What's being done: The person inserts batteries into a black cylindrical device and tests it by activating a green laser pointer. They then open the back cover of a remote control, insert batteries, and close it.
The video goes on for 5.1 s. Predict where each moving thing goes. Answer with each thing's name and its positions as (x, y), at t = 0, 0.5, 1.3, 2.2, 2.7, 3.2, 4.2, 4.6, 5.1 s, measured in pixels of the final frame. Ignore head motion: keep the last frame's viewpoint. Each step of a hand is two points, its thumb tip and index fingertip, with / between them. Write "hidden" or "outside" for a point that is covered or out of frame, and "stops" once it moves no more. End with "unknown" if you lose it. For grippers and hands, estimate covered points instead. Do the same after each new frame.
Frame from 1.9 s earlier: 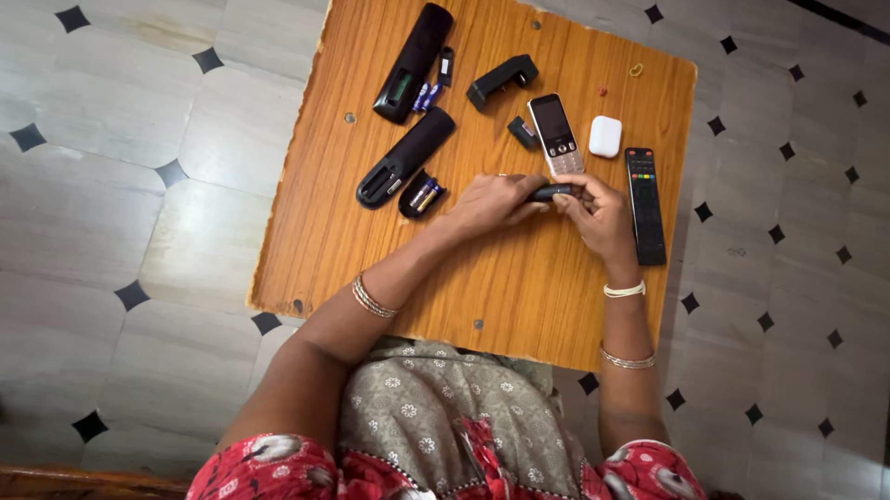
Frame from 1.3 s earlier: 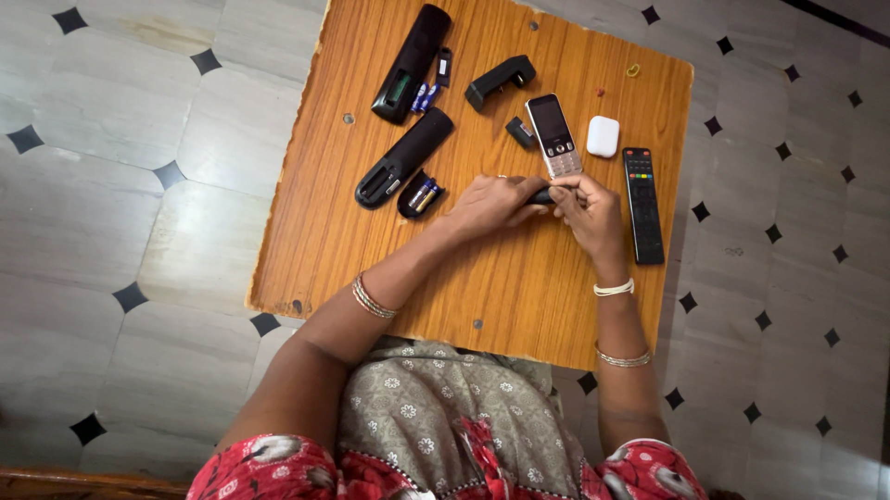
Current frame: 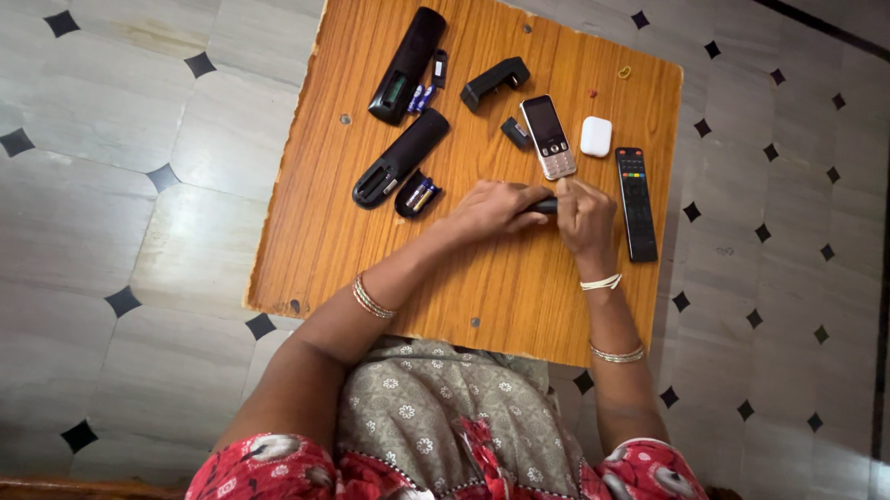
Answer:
black cylindrical laser pointer: (528, 207) (526, 203) (555, 182) (520, 180) (519, 193) (519, 190) (526, 182) (508, 200) (504, 196)
left hand: (545, 219)/(542, 196) (544, 216)/(544, 194) (535, 177)/(544, 154) (526, 174)/(538, 166) (531, 188)/(535, 185) (530, 184)/(532, 188) (518, 175)/(512, 164) (517, 203)/(526, 185) (521, 208)/(519, 188)
right hand: (562, 179)/(567, 203) (560, 175)/(559, 197) (587, 167)/(561, 193) (491, 221)/(494, 222) (491, 220)/(497, 227) (489, 222)/(495, 231) (568, 183)/(551, 183) (542, 191)/(537, 198) (536, 193)/(536, 193)

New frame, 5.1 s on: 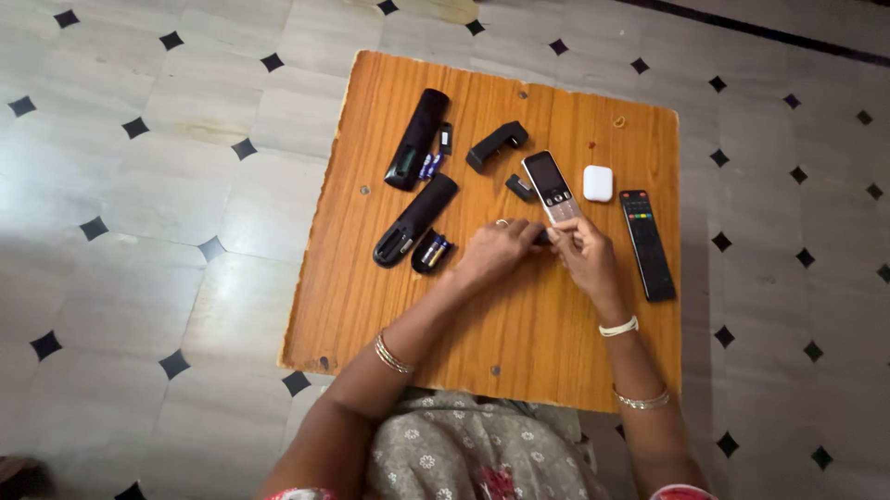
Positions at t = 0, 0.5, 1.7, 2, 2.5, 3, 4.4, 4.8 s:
black laser pointer end cap: hidden hidden (550, 242) (545, 244) (545, 244) (544, 244) (552, 246) (584, 225)
left hand: (539, 247)/(534, 228) (522, 240)/(536, 221) (531, 252)/(532, 229) (530, 251)/(529, 230) stops
right hand: (551, 231)/(552, 230) (554, 238)/(553, 230) (544, 244)/(542, 230) (538, 240)/(536, 232) (544, 246)/(546, 226) (537, 246)/(535, 237) (539, 251)/(538, 244) (578, 226)/(576, 210)

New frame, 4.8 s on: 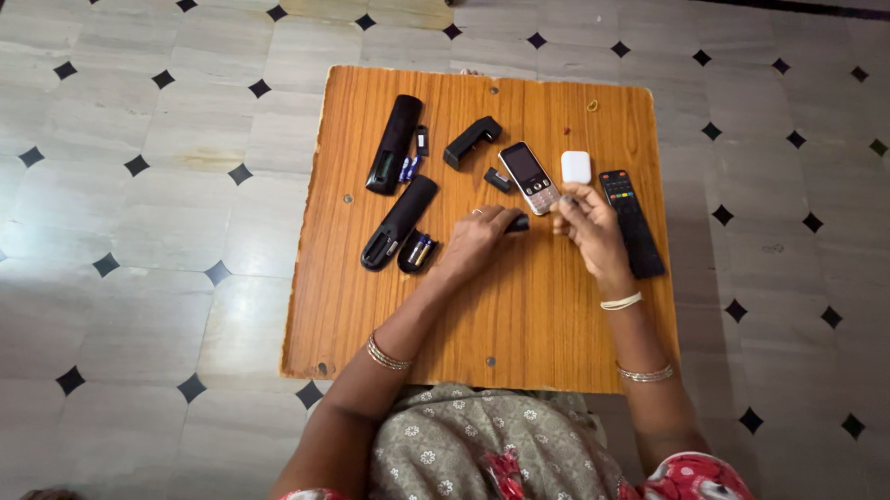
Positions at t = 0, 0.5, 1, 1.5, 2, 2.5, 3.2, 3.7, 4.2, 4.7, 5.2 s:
black cylindrical laser pointer: (496, 225) (508, 208) (525, 184) (494, 174) (510, 214) (501, 215) (499, 216) (505, 216) (510, 218) stops
black laser pointer end cap: (569, 203) (546, 208) hidden hidden hidden (583, 198) (544, 199) (533, 201) (537, 207) (538, 209) (546, 211)
red cylindrical battery: hidden hidden (540, 227) (531, 237) (580, 194) (522, 201) hidden hidden hidden hidden hidden
left hand: (514, 231)/(518, 211) (521, 217)/(537, 195) (536, 209)/(526, 206) (517, 190)/(517, 176) (535, 225)/(531, 197) (526, 217)/(522, 193) (522, 216)/(518, 196) (529, 224)/(526, 198) (532, 229)/(531, 203) stops
right hand: (563, 204)/(561, 189) (562, 198)/(546, 194) (542, 196)/(536, 204) (536, 225)/(522, 218) (584, 201)/(599, 171) (569, 192)/(572, 170) (543, 209)/(543, 187) (532, 213)/(527, 189) (536, 217)/(532, 195) (538, 218)/(533, 196) (535, 212)/(556, 213)

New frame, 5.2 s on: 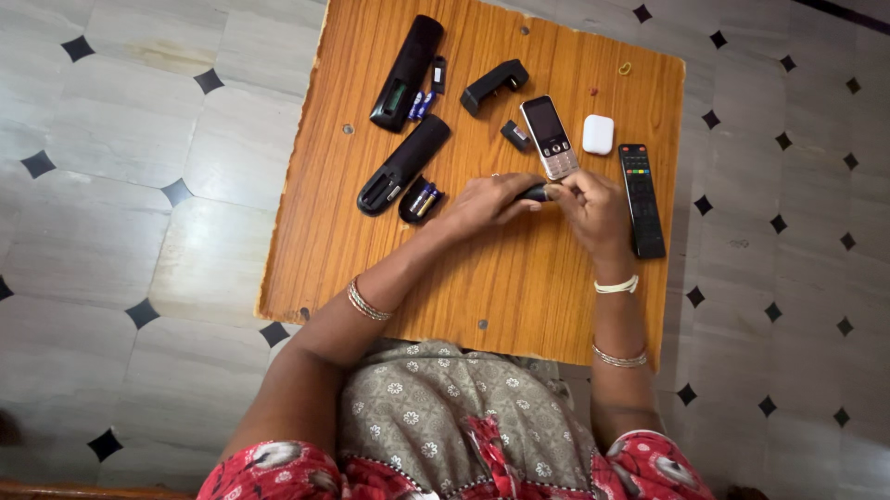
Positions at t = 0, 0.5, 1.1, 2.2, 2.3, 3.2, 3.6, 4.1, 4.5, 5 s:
black cylindrical laser pointer: (519, 194) (518, 182) (517, 186) (518, 182) (518, 183) (517, 184) (516, 184) (518, 182) stops
black laser pointer end cap: (555, 190) (551, 174) (553, 180) (552, 174) (552, 175) (552, 178) (551, 178) (552, 175) (553, 176) (549, 169)
left hand: (537, 205)/(541, 180) (535, 192)/(539, 163) (535, 193)/(541, 168) (532, 190)/(536, 166) (536, 191)/(536, 168) (534, 193)/(536, 167) (533, 191)/(537, 167) (534, 189)/(536, 166) (533, 190)/(536, 167) (531, 185)/(533, 159)
right hand: (545, 189)/(563, 193) (556, 186)/(555, 168) (548, 179)/(556, 180) (556, 183)/(570, 159) (550, 183)/(550, 164) (543, 174)/(554, 182) (544, 175)/(548, 175) (544, 173)/(550, 174) (549, 175)/(553, 176) (545, 182)/(555, 157)

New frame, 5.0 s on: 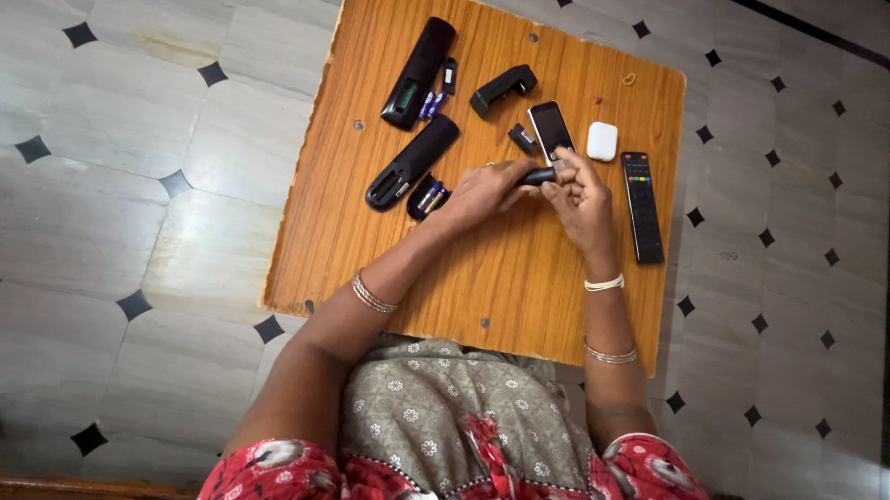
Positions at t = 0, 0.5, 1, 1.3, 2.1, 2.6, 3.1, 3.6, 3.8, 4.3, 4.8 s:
black cylindrical laser pointer: (520, 179) (519, 186) (522, 195) (521, 202) (541, 154) (504, 144) (505, 152) (511, 159) (511, 159) (507, 156) (496, 159)
black laser pointer end cap: (551, 174) (552, 182) hidden hidden (552, 194) (496, 188) (497, 195) hidden hidden hidden (491, 200)
left hand: (532, 189)/(534, 163) (536, 196)/(538, 170) (540, 206)/(545, 185) (542, 216)/(545, 193) (535, 163)/(528, 131) (505, 139)/(518, 128) (509, 142)/(517, 141) (521, 157)/(521, 157) (522, 158)/(524, 158) (516, 147)/(521, 149) (498, 131)/(514, 139)
right hand: (546, 186)/(556, 162) (542, 179)/(548, 174) (546, 177)/(559, 185) (555, 179)/(556, 199) (574, 165)/(545, 186) (498, 203)/(505, 187) (500, 207)/(501, 199) (499, 206)/(502, 197) (498, 206)/(505, 197) (497, 205)/(503, 199) (493, 215)/(503, 205)

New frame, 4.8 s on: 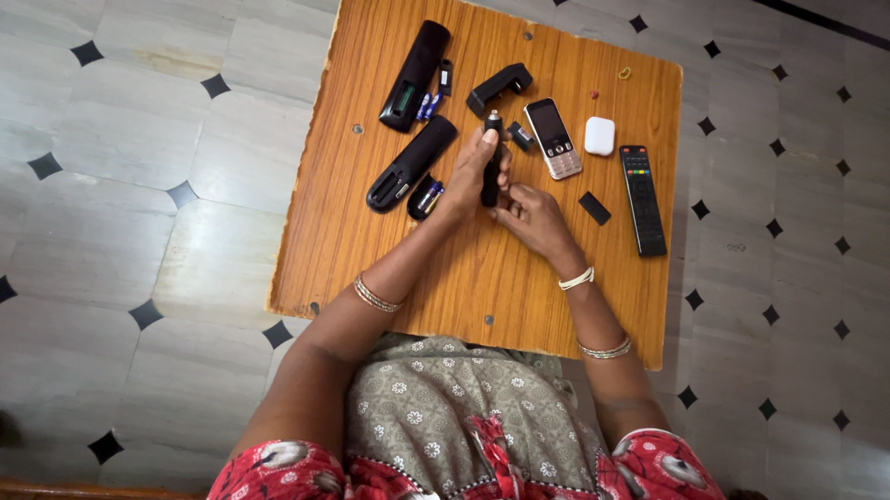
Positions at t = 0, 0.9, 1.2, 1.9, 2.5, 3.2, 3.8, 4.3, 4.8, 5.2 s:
black cylindrical laser pointer: (491, 158) (505, 158) (507, 160) (505, 157) (504, 158) (502, 159) (501, 158) (499, 158) (508, 153) (540, 168)
left hand: (491, 130)/(508, 138) (514, 153)/(515, 153) (515, 154)/(518, 152) (512, 149)/(513, 156) (511, 147)/(514, 154) (509, 145)/(514, 150) (506, 143)/(512, 148) (503, 143)/(509, 148) (518, 148)/(517, 138) (544, 179)/(542, 145)
right hand: (492, 215)/(501, 204) (493, 210)/(503, 204) (494, 210)/(503, 203) (495, 209)/(505, 207) (494, 210)/(505, 205) (493, 212)/(503, 208) (492, 214)/(505, 208) (492, 215)/(504, 207) (509, 194)/(514, 184) (526, 188)/(534, 171)

